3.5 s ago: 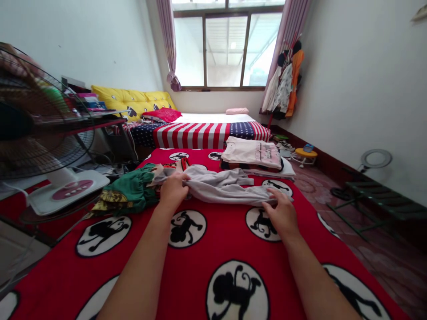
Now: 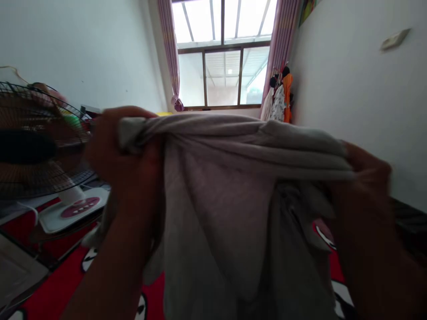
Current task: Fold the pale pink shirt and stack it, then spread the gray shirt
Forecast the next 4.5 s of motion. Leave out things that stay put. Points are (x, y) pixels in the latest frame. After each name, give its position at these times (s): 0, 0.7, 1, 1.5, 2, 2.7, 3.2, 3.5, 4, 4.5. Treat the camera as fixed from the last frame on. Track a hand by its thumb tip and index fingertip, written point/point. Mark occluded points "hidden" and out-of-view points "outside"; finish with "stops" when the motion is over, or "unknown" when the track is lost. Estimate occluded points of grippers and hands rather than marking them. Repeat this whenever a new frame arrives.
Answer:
gray T-shirt: (230, 213) (232, 231) (234, 231) (215, 264) (219, 258) (235, 247) (230, 246) (229, 253) (228, 253) (229, 239)
left hand: (173, 138)/(171, 132) (202, 254)/(222, 234) (206, 251)/(220, 249) outside (231, 232)/(228, 216) unknown
right hand: (296, 161)/(292, 154) (281, 268)/(263, 237) (272, 261)/(255, 250) unknown

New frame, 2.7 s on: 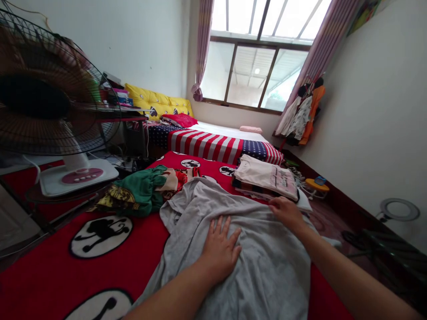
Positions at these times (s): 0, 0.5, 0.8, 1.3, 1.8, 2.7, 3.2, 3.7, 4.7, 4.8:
gray T-shirt: (237, 262) (237, 264) (238, 275) (235, 272) (234, 253) (233, 246) (236, 250) (235, 243) (243, 242) (241, 242)
right hand: (272, 205)/(270, 204) (257, 205)/(256, 205) (258, 232)/(258, 235) (269, 199)/(270, 200) (258, 203)/(263, 199) (267, 209)/(266, 206) (273, 211)/(273, 213) (259, 209)/(258, 205) (271, 199)/(271, 196) (274, 200)/(278, 200)

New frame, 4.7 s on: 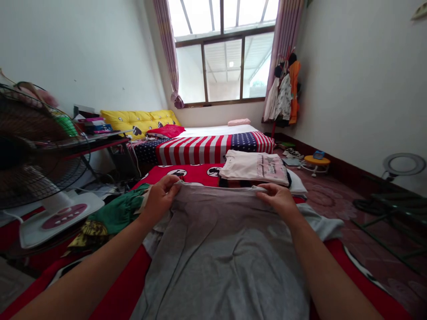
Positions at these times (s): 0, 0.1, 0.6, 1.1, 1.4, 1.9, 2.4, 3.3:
gray T-shirt: (230, 249) (226, 251) (235, 266) (230, 253) (220, 265) (222, 243) (224, 251) (231, 263)
left hand: (182, 184)/(180, 182) (177, 190)/(176, 188) (170, 229)/(177, 230) (147, 201)/(148, 195) (111, 181)/(114, 177) (198, 191)/(195, 179) (221, 264)/(220, 225) (216, 284)/(218, 250)
right hand: (255, 192)/(257, 188) (257, 193)/(262, 191) (271, 186)/(274, 186) (287, 164)/(293, 167) (298, 161)/(303, 163) (250, 196)/(253, 182) (267, 222)/(270, 212) (239, 221)/(238, 221)

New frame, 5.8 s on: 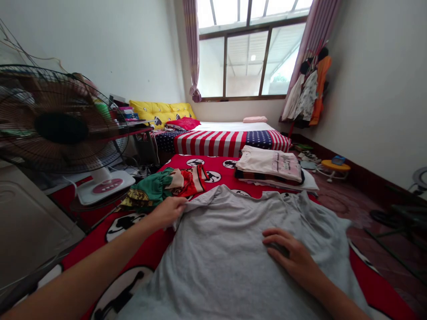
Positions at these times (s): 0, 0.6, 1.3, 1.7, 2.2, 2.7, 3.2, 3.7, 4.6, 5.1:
gray T-shirt: (240, 251) (240, 245) (239, 245) (241, 240) (244, 232) (245, 232) (242, 222) (238, 224) (243, 228) (242, 236)
left hand: (188, 208)/(190, 209) (191, 174)/(192, 173) (211, 189)/(211, 188) (214, 179)/(213, 178) (216, 182)/(215, 178) (235, 210)/(223, 192) (232, 210)/(223, 196) (226, 204)/(223, 193) (215, 200)/(212, 189) (175, 206)/(174, 214)
right hand: (268, 248)/(264, 246) (270, 247)/(265, 246) (273, 234)/(268, 230) (279, 195)/(279, 194) (280, 192)/(286, 186) (260, 196)/(263, 189) (222, 182)/(220, 176) (221, 170)/(219, 173) (218, 220)/(217, 205) unknown

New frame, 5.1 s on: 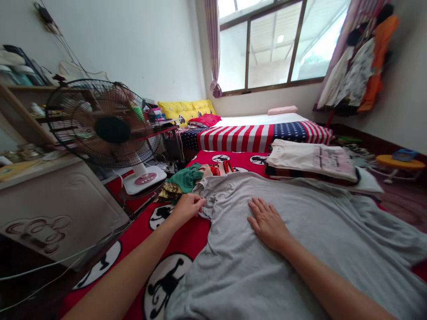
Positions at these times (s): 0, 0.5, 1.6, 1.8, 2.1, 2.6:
left hand: (207, 200)/(205, 208) (209, 213)/(210, 212) (201, 169)/(202, 168) (199, 160)/(201, 159) (207, 168)/(212, 161) (243, 179)/(240, 176)

